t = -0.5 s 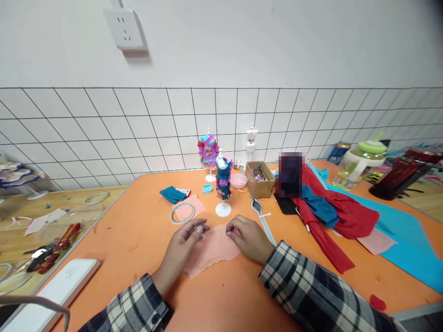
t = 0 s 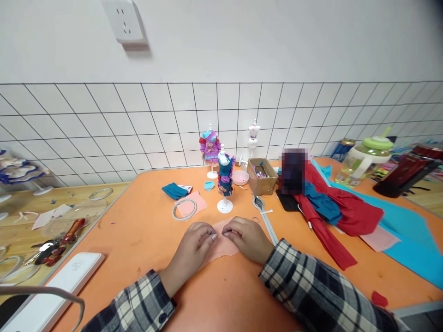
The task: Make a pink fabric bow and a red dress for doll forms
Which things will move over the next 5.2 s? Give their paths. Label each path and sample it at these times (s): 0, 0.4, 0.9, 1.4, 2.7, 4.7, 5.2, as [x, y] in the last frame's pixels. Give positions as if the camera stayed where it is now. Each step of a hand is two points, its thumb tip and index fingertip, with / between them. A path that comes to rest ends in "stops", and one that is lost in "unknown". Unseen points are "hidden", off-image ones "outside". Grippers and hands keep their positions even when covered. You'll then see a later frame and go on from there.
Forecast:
pink fabric piece: [220, 247] [220, 247] [220, 247] [220, 247] [217, 231] [207, 224] [207, 228]
left hand: [216, 236]/[218, 239] [218, 235]/[218, 241] [220, 253]/[225, 246] [217, 252]/[224, 247] [213, 256]/[219, 239] [216, 257]/[211, 258] [216, 257]/[212, 256]
right hand: [228, 232]/[223, 233] [221, 239]/[214, 239] [268, 210]/[263, 209] [259, 218]/[255, 221] [224, 278]/[226, 267] [232, 253]/[228, 256] [229, 253]/[229, 253]

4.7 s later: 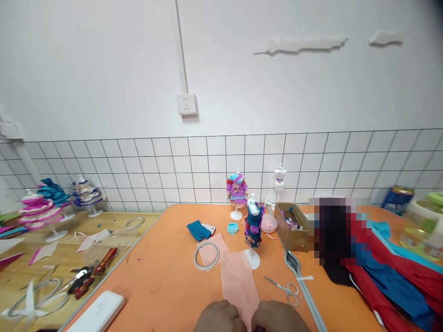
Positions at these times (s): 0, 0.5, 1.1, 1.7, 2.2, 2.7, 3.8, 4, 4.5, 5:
pink fabric piece: [239, 286] [241, 290] [244, 288] [246, 291] [248, 292] [249, 291] [252, 298] [253, 302] [253, 309] [253, 314]
left hand: outside outside [242, 331]/outside [243, 320]/[246, 331] [243, 323]/outside [241, 320]/[248, 331] [245, 322]/[250, 329] stops
right hand: outside outside [262, 331]/outside [261, 327]/outside outside/[269, 316] [259, 328]/[257, 329] [261, 328]/outside [262, 329]/outside [264, 327]/[267, 330] [263, 326]/[269, 330]

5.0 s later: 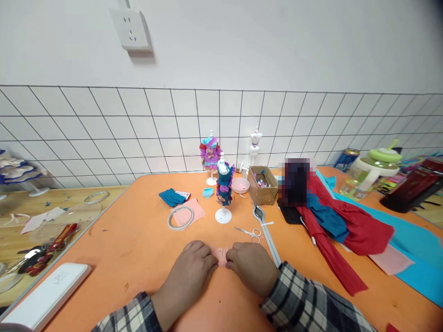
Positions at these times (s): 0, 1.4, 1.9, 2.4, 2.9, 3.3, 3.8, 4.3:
pink fabric piece: [221, 256] [218, 267] [218, 265] [219, 264] [223, 262] [216, 248] [224, 258] [225, 257]
left hand: [216, 263]/[216, 269] [221, 271]/[226, 256] [215, 262]/[222, 267] [217, 263]/[223, 258] [213, 257]/[218, 262] [207, 247]/[210, 252] [207, 251]/[218, 255] [211, 253]/[217, 258]
right hand: [228, 263]/[233, 264] [229, 259]/[230, 263] [227, 261]/[229, 267] [230, 262]/[227, 262] [229, 253]/[227, 253] [268, 222]/[264, 222] [232, 251]/[230, 247] [231, 245]/[230, 238]

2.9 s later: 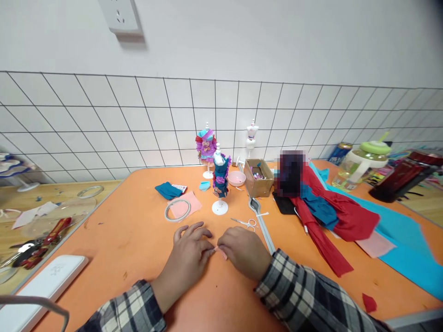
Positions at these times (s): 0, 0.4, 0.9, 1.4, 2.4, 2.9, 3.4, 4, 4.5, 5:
pink fabric piece: [219, 251] [212, 238] [220, 246] [221, 246] [224, 248] [217, 247] [218, 242] [232, 266] [230, 254] [212, 226]
small silver scissors: [246, 224] [246, 224] [246, 224] [246, 224] [246, 224] [246, 224] [246, 224] [244, 227] [219, 224] [219, 224]
left hand: [210, 246]/[214, 251] [204, 237]/[206, 242] [204, 240]/[214, 244] [208, 242]/[213, 247] [210, 247]/[217, 252] [209, 247]/[216, 252] [205, 241]/[206, 246] [217, 260]/[221, 264] [215, 251]/[221, 257] [206, 232]/[207, 238]
right hand: [225, 242]/[223, 242] [263, 212]/[259, 214] [227, 240]/[226, 236] [226, 235]/[226, 228] [216, 258]/[210, 241] [222, 250]/[217, 255] [261, 220]/[257, 221] [249, 233]/[245, 232] [241, 226]/[239, 227] [228, 262]/[216, 264]

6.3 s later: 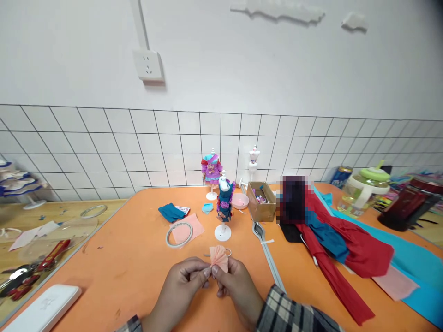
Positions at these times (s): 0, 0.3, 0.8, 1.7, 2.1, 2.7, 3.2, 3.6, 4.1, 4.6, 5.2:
pink fabric piece: [219, 259] [216, 265] [222, 299] [220, 285] [222, 270] [216, 279] [215, 276] [210, 281] [204, 288] [205, 289] [205, 275]
left hand: [212, 268]/[214, 275] [207, 263]/[211, 270] [207, 283]/[215, 293] [208, 276]/[212, 281] [206, 276]/[212, 279] [216, 278]/[212, 292] [214, 276]/[210, 289] [215, 280]/[212, 290] [211, 278]/[213, 286] [215, 280]/[215, 288] [212, 274]/[216, 277]
right hand: [212, 264]/[212, 273] [212, 277]/[209, 269] [233, 284]/[216, 286] [217, 276]/[218, 269] [212, 277]/[212, 271] [216, 278]/[212, 280] [225, 269]/[216, 268] [216, 281]/[212, 275] [221, 278]/[215, 281] [220, 277]/[215, 278] [224, 271]/[218, 274]

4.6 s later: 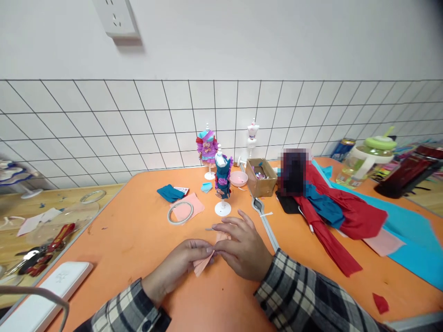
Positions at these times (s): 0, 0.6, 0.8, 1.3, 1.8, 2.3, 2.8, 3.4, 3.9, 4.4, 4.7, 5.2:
pink fabric piece: [206, 258] [206, 247] [205, 250] [211, 253] [208, 248] [206, 247] [214, 240] [214, 247] [220, 263] [220, 250] [220, 245] [215, 250]
left hand: [215, 251]/[216, 257] [212, 246]/[216, 248] [210, 243]/[214, 247] [216, 250]/[216, 249] [212, 240]/[216, 243] [214, 245]/[211, 247] [214, 241]/[210, 239] [212, 239]/[216, 240] [221, 249]/[218, 253] [219, 244]/[219, 248] [216, 244]/[216, 242] [209, 247]/[208, 250]
right hand: [220, 247]/[215, 249] [224, 242]/[218, 245] [229, 242]/[221, 241] [217, 239]/[222, 245] [217, 244]/[217, 240] [219, 239]/[221, 233] [215, 248]/[219, 247] [220, 241]/[222, 243] [216, 244]/[217, 238] [217, 244]/[220, 225] [224, 230]/[221, 223] [224, 276]/[212, 232]

